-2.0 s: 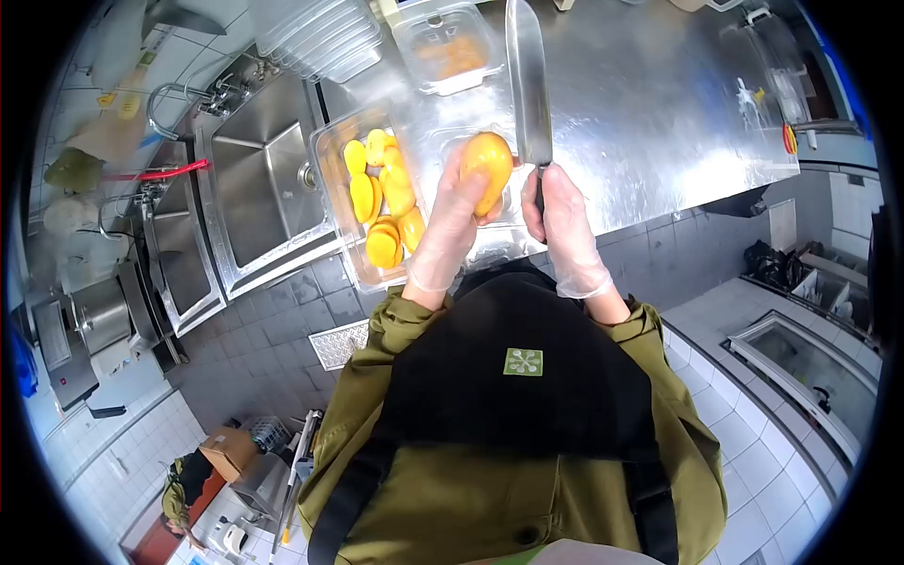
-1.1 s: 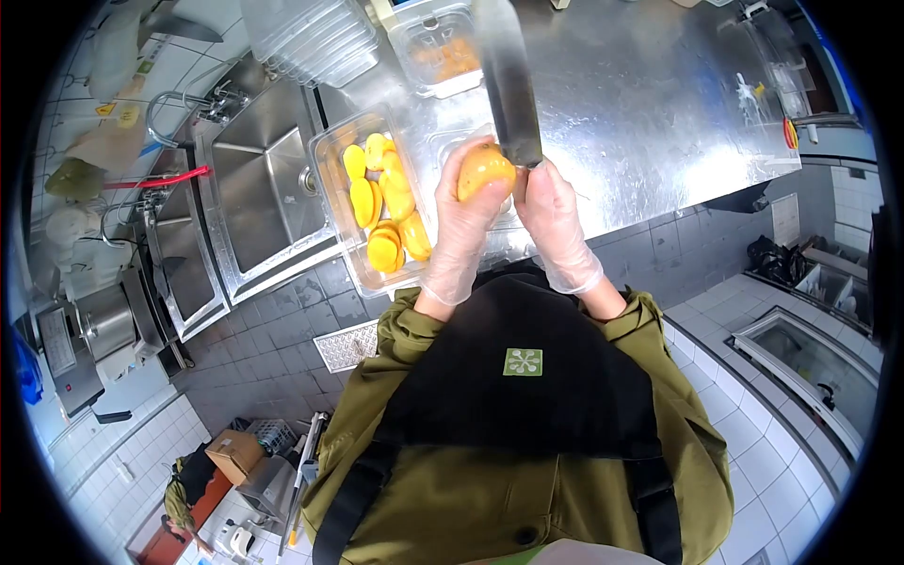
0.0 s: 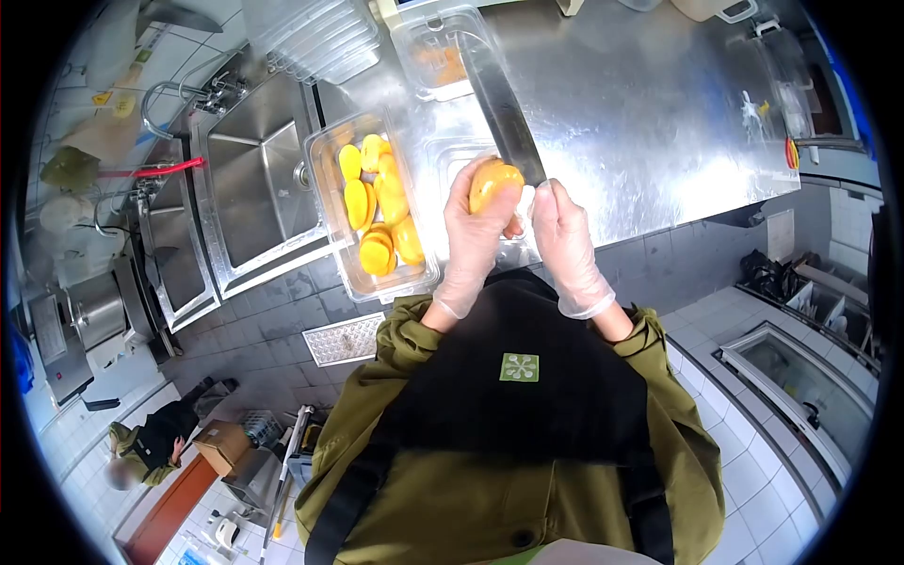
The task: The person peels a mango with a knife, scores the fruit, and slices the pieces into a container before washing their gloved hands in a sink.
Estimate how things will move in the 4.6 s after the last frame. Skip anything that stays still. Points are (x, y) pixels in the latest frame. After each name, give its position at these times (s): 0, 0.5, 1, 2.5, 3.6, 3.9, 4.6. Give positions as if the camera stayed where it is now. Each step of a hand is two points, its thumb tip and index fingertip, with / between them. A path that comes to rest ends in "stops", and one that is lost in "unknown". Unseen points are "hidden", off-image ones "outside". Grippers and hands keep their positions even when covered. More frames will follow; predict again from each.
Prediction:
large kitchen knife with black handle: (506, 120) (503, 118) (490, 146) (410, 153) (423, 158) (475, 167) (493, 192)
yellow-orange mango: (496, 186) (493, 182) (481, 175) (422, 185) (437, 180) (479, 176) (478, 170)
left hand: (515, 187)/(496, 160) (517, 186)/(495, 154) (504, 187)/(496, 165) (416, 176)/(414, 161) (450, 186)/(439, 170) (489, 174)/(480, 157) (484, 154)/(484, 147)
right hand: (539, 202)/(534, 208) (541, 195)/(541, 202) (542, 209)/(546, 216) (474, 188)/(487, 208) (488, 192)/(491, 214) (513, 202)/(511, 216) (521, 227)/(521, 238)

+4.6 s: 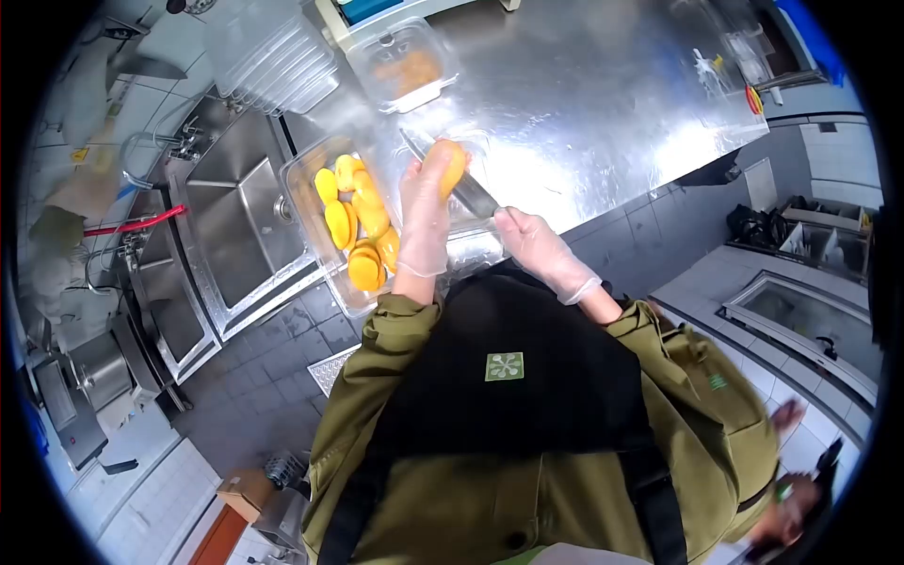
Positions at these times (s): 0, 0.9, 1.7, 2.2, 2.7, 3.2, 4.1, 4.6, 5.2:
large kitchen knife with black handle: (465, 186) (461, 205) (458, 199) (462, 191) (463, 169) (470, 164) (475, 111) (450, 109) (468, 101)
yellow-orange mango: (446, 167) (436, 166) (471, 192) (311, 185) (322, 188) stops
yellow mango with green patch: hidden hidden hidden hidden hidden hidden (433, 165) (455, 190) (449, 186)
left hand: (448, 149)/(448, 145) (425, 144)/(434, 136) (466, 159)/(483, 162) (312, 186)/(310, 168) (318, 208)/(311, 200) (343, 180)/(344, 156) (472, 179)/(406, 144) (478, 205)/(455, 171) (476, 197)/(444, 159)
right hand: (497, 214)/(500, 226) (493, 229)/(501, 239) (513, 226)/(519, 258) (507, 220)/(529, 254) (505, 200)/(516, 237) (511, 194)/(522, 234) (478, 160)/(466, 164) (489, 171)/(486, 166) (486, 192)/(492, 194)

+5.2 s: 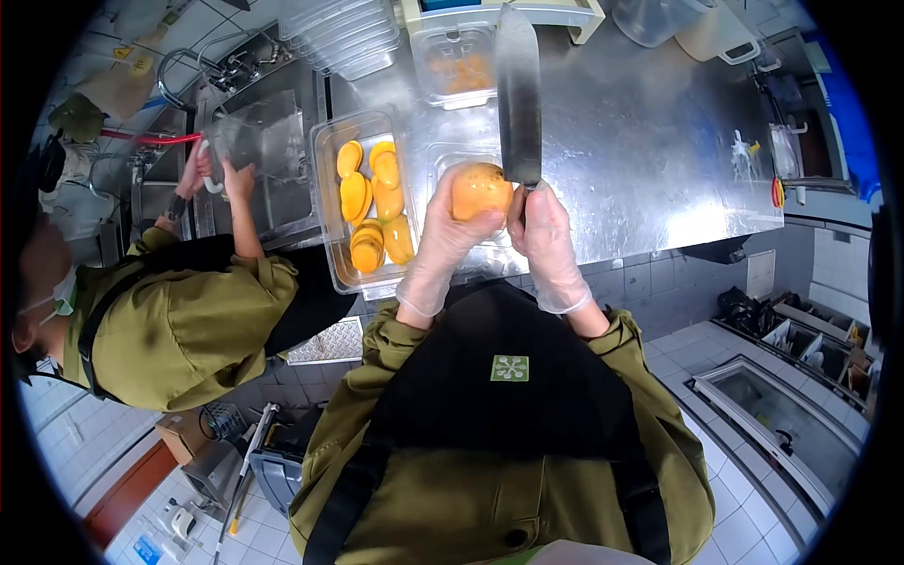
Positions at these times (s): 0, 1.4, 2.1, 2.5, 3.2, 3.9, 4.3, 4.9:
large kitchen knife with black handle: (521, 120) (476, 188) (471, 187) (471, 196) (470, 200) (470, 210) (464, 215) (484, 203)
yellow mango with green patch: (480, 194) (448, 180) (470, 176) (455, 159) (451, 174) (452, 177) (454, 182) (353, 145)
left hand: (504, 212)/(482, 167) (458, 164)/(453, 152) (467, 155)/(477, 154) (428, 144)/(461, 136) (452, 152)/(478, 149) (434, 136)/(480, 148) (442, 143)/(489, 159) (369, 138)/(350, 135)
right hand: (512, 210)/(517, 214) (508, 239)/(507, 243) (497, 232)/(502, 237) (490, 235)/(494, 248) (515, 236)/(522, 266) (517, 235)/(533, 261) (514, 235)/(528, 261) (527, 235)/(535, 266)

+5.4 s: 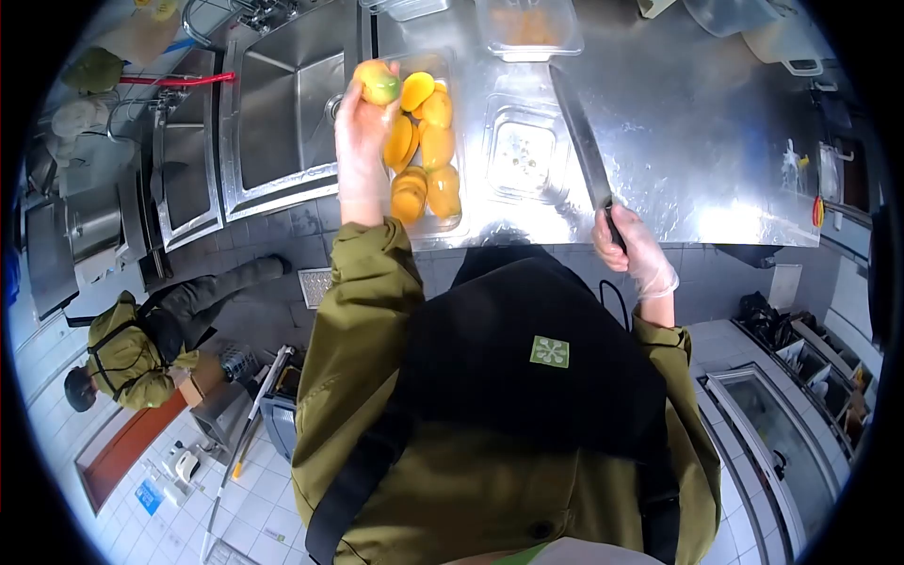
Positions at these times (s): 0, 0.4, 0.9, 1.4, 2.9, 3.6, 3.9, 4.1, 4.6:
large kitchen knife with black handle: (588, 153) (579, 143) (598, 107) (592, 101) (549, 128) (543, 139) (538, 148) (527, 130) (534, 167)
yellow mango with green patch: (376, 82) (388, 91) (525, 162) (539, 170) (526, 132) (534, 134) (531, 128) (540, 148) (531, 125)
left hand: (357, 82)/(375, 65) (358, 100)/(376, 54) (552, 183)/(535, 125) (563, 175)/(539, 130) (543, 132)/(533, 109) (552, 131)/(544, 114) (548, 127)/(543, 109) (562, 148)/(560, 131) (546, 124)/(549, 112)
right hand: (615, 202)/(608, 234) (604, 191)/(595, 223) (593, 172)/(568, 193) (608, 170)/(570, 188) (583, 177)/(572, 199) (571, 192)/(566, 203) (565, 202)/(560, 213) (557, 195)/(554, 207) (552, 205)/(548, 221)

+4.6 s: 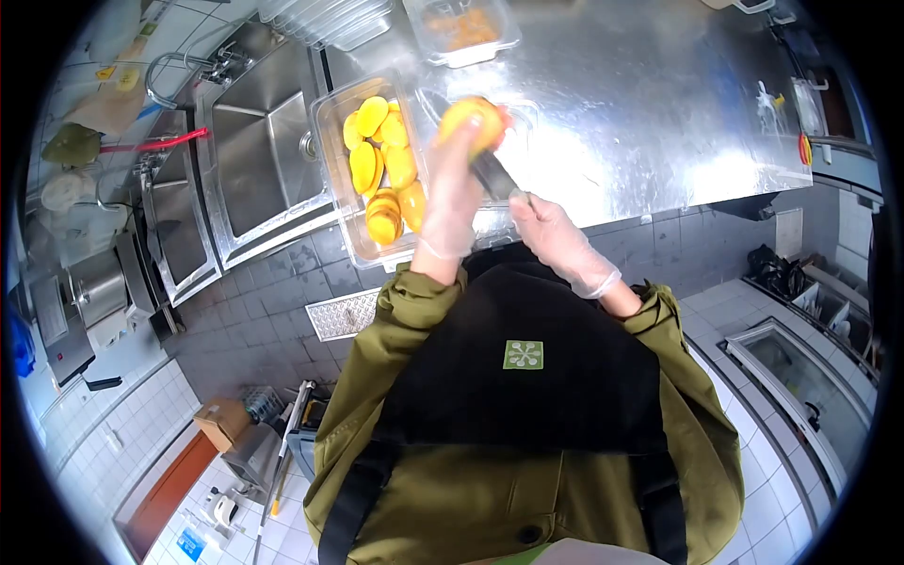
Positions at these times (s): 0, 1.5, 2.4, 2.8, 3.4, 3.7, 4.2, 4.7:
large kitchen knife with black handle: (486, 167) (464, 199) (518, 167) (520, 153) (556, 149) (564, 139) (516, 156) (544, 129)
yellow mango with green patch: (472, 126) (418, 136) (366, 117) (374, 117) hidden hidden hidden hidden
cut mango half: hidden hidden hidden hidden (365, 120) (386, 137) (445, 139) hidden
left hand: (480, 122)/(485, 109) (396, 115)/(434, 109) (395, 194)/(378, 186) (373, 130)/(374, 100) (360, 131)/(362, 111) (366, 129)/(384, 108) (403, 121)/(443, 114) (473, 139)/(476, 151)
right hand: (511, 200)/(512, 217) (527, 216)/(542, 241) (558, 208)/(562, 246) (555, 199)/(552, 235) (579, 196)/(571, 233) (593, 195)/(579, 225) (554, 205)/(555, 188) (554, 186)/(561, 178)

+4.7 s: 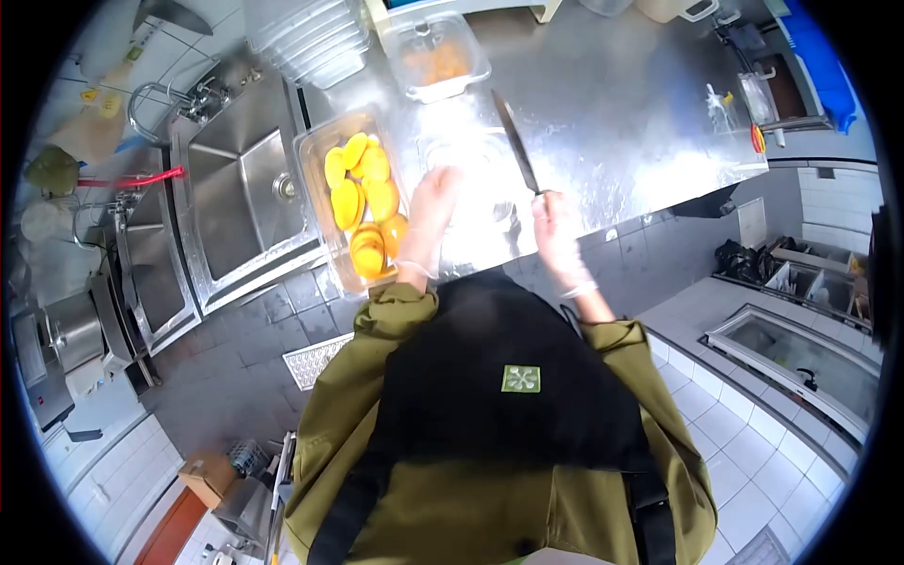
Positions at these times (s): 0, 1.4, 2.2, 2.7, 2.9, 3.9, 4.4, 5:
large kitchen knife with black handle: (520, 153) hidden (488, 197) (495, 200) (506, 208) stops
cut mango half: hidden hidden (446, 178) (441, 174) (440, 174) (440, 167) stops
left hand: (454, 167)/(455, 180) (445, 198)/(466, 200) (405, 163)/(439, 151) (396, 155)/(439, 149) (396, 153)/(439, 151) (394, 146)/(440, 144) (395, 142)/(444, 137) (391, 140)/(438, 137)
right hand: (534, 204)/(539, 196) (502, 119)/(470, 109) (562, 246)/(537, 225) (567, 253)/(541, 223) (579, 258)/(551, 223) (572, 258)/(542, 219) stops

